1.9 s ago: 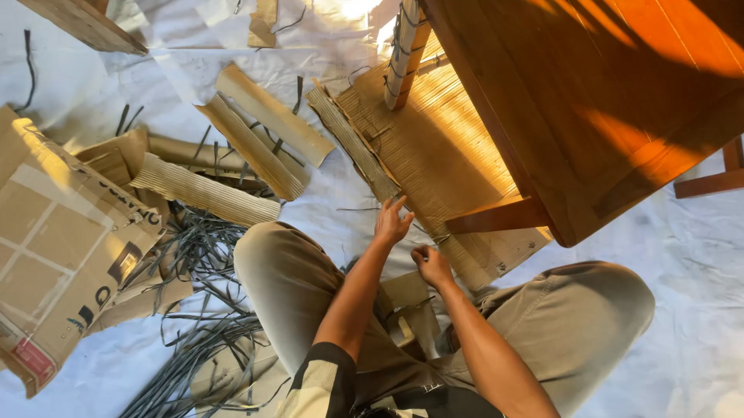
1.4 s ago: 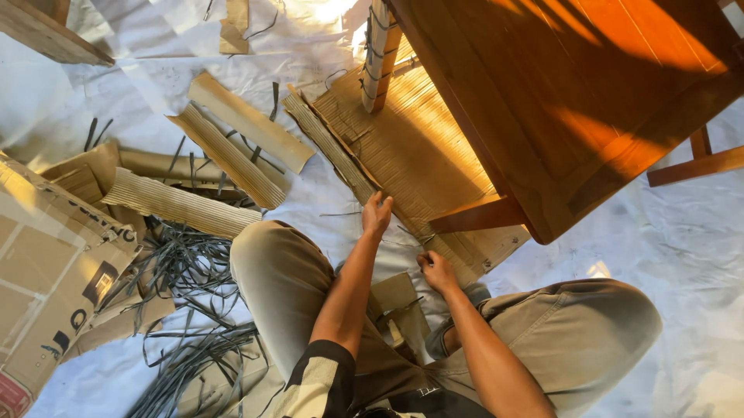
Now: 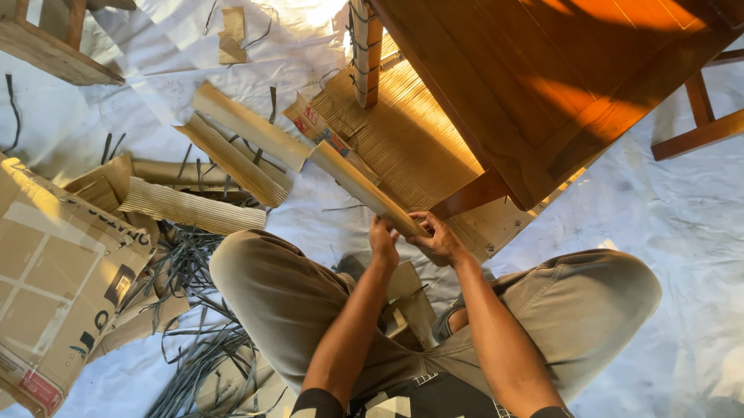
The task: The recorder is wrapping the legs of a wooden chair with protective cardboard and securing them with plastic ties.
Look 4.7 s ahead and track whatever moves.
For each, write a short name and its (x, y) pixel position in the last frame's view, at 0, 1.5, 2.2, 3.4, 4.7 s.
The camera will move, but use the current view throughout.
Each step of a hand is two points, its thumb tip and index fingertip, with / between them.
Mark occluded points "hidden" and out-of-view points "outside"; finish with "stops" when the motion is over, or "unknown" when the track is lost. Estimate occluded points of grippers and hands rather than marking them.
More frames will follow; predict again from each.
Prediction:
corrugated cardboard strip with ragged edge: (367, 192) (476, 196) (478, 199) (455, 201) (455, 201)
tangled bunch of short black plastic ties: (188, 258) (188, 258) (188, 258) (188, 258) (223, 260)
left hand: (388, 216)/(384, 205) (458, 205)/(457, 189) (474, 214)/(465, 181) (378, 238)/(372, 229) (278, 251)/(273, 248)
right hand: (404, 242)/(406, 216) (474, 214)/(481, 211) (476, 216)/(492, 205) (389, 245)/(389, 243) (385, 254)/(384, 251)

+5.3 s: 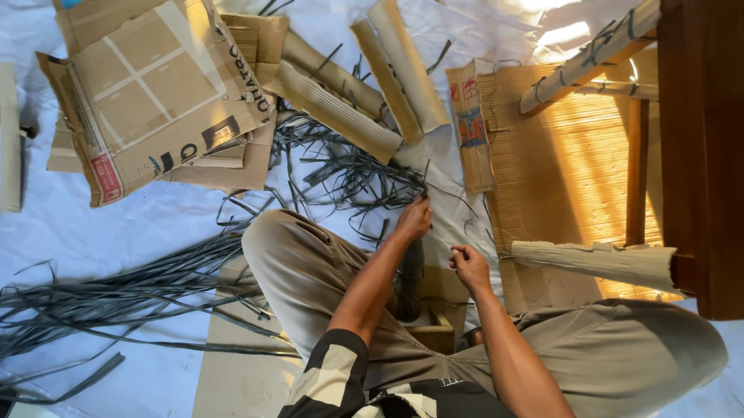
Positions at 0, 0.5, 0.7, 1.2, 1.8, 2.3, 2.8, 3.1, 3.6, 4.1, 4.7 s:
corrugated cardboard strip with ragged edge: (596, 261) (596, 261) (596, 261) (596, 261) (596, 261) (596, 261) (596, 261) (597, 278) (606, 280) (616, 281) (612, 279)
short black plastic tie: hidden hidden hidden (445, 224) (473, 233) (486, 236) (501, 267) (570, 298) hidden hidden (606, 242)
left hand: (429, 212)/(434, 201) (405, 201)/(406, 198) (405, 202)/(401, 193) (448, 222)/(445, 211) (465, 249)/(472, 244) (492, 219)/(486, 218) (534, 246)/(528, 223) (600, 305)/(615, 249) (616, 315)/(630, 277) (603, 301)/(633, 259) (629, 260)/(632, 257)
right hand: (454, 252)/(453, 249) (451, 249)/(449, 245) (452, 249)/(450, 245) (460, 234)/(459, 231) (481, 224)/(476, 231) (488, 253)/(476, 266) (501, 277)/(503, 280) (581, 307)/(568, 311) (632, 315)/(633, 305) (606, 287)/(647, 277) (613, 276)/(658, 265)

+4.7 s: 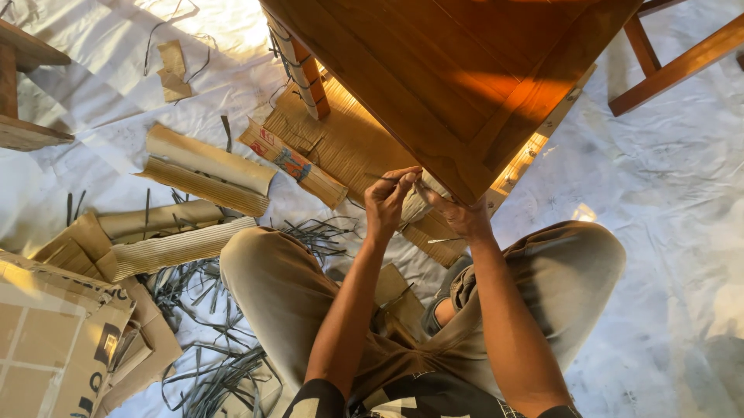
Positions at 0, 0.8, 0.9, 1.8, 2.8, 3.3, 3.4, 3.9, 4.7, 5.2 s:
corrugated cardboard strip with ragged edge: (421, 197) (434, 189) stops
short black plastic tie: (389, 179) (404, 205) (404, 205) (427, 200) (429, 197) stops
left hand: (413, 176)/(417, 171) (418, 199)/(420, 208) (420, 199)/(420, 209) (432, 211)/(433, 215) (433, 218)/(436, 222) (430, 222)/(429, 216) (431, 221)/(430, 218) (437, 217)/(432, 221) (431, 203)/(431, 205) (433, 221)/(437, 201)
right hand: (419, 195)/(435, 161) (429, 196)/(469, 171) (433, 198)/(470, 184) (436, 220)/(435, 222) (430, 205)/(432, 210) (443, 212)/(438, 208) (442, 214)/(436, 209) (448, 219)/(436, 215) (443, 211)/(444, 211) (440, 211)/(439, 209)

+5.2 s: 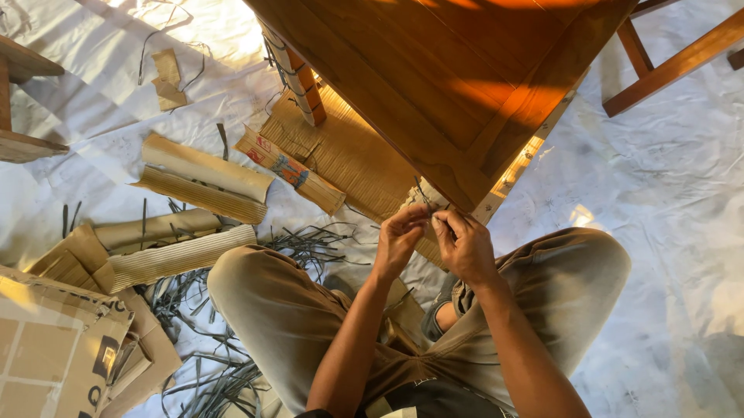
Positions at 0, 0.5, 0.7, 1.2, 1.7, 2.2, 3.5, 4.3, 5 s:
left hand: (429, 230)/(432, 210) (419, 213)/(418, 213) (414, 213)/(413, 214) (415, 194)/(414, 199) (420, 225)/(420, 223) (430, 225)/(429, 224) (429, 211)/(431, 210) (431, 214)/(429, 210) (426, 204)/(426, 207)
right hand: (435, 220)/(434, 218) (440, 215)/(443, 215) (439, 208)/(446, 209) (452, 219)/(446, 221) (454, 214)/(456, 220) (440, 223)/(430, 211) (434, 215)/(435, 210) (436, 221)/(433, 217) (434, 219)/(442, 218)

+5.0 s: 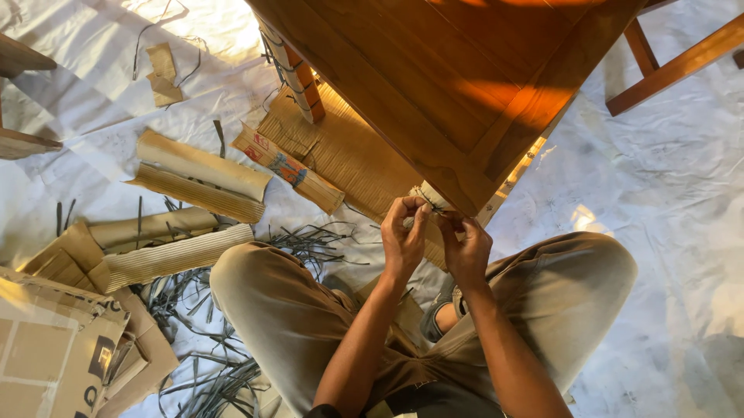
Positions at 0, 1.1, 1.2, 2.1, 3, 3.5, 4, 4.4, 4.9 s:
short black plastic tie: (435, 207) (433, 211) (430, 213) (423, 194) stops
short black plastic tie: hidden hidden hidden (338, 242) (395, 225) (395, 228) (394, 229) (400, 221) (496, 192)
left hand: (427, 204)/(427, 207) (422, 215)/(430, 207) (412, 213)/(421, 206) (352, 245)/(345, 237) (415, 262)/(415, 262) (390, 232)/(399, 239) (396, 232)/(394, 230) (402, 230)/(399, 226) (391, 197)/(390, 183)
right hand: (435, 219)/(443, 218) (424, 223)/(431, 223) (418, 221)/(426, 222) (381, 262)/(384, 262) (410, 223)/(404, 226) (396, 235)/(402, 234) (404, 250)/(404, 249) (410, 234)/(411, 232) (499, 177)/(495, 185)

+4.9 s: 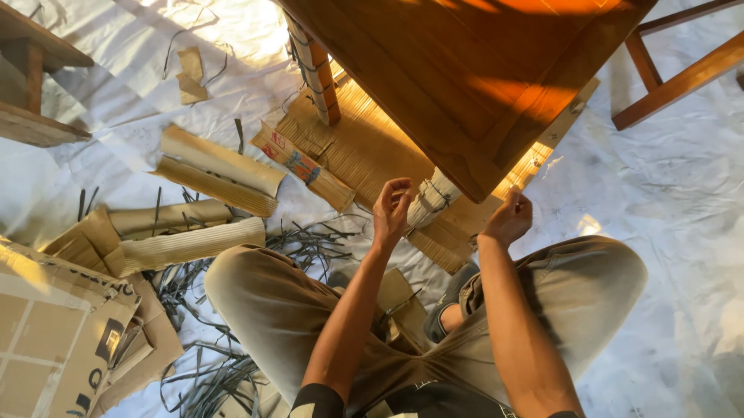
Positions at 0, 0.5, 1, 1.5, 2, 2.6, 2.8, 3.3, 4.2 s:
short black plastic tie: (511, 200) (471, 201) (428, 203) (433, 207) stops
left hand: (410, 195)/(410, 182) (418, 182)/(438, 163) (414, 194)/(413, 192) (424, 207)/(423, 210) (422, 202)/(422, 206) (433, 214)/(431, 215) (439, 220)/(436, 221) (441, 223)/(438, 222) (433, 228)/(433, 225)
right hand: (516, 185)/(511, 193) (462, 184)/(471, 177) (464, 201)/(464, 206) (454, 214)/(451, 217) (454, 213)/(452, 215) (427, 228)/(430, 231) (423, 233)/(423, 235) (435, 220)/(441, 216) (441, 221)/(438, 217)

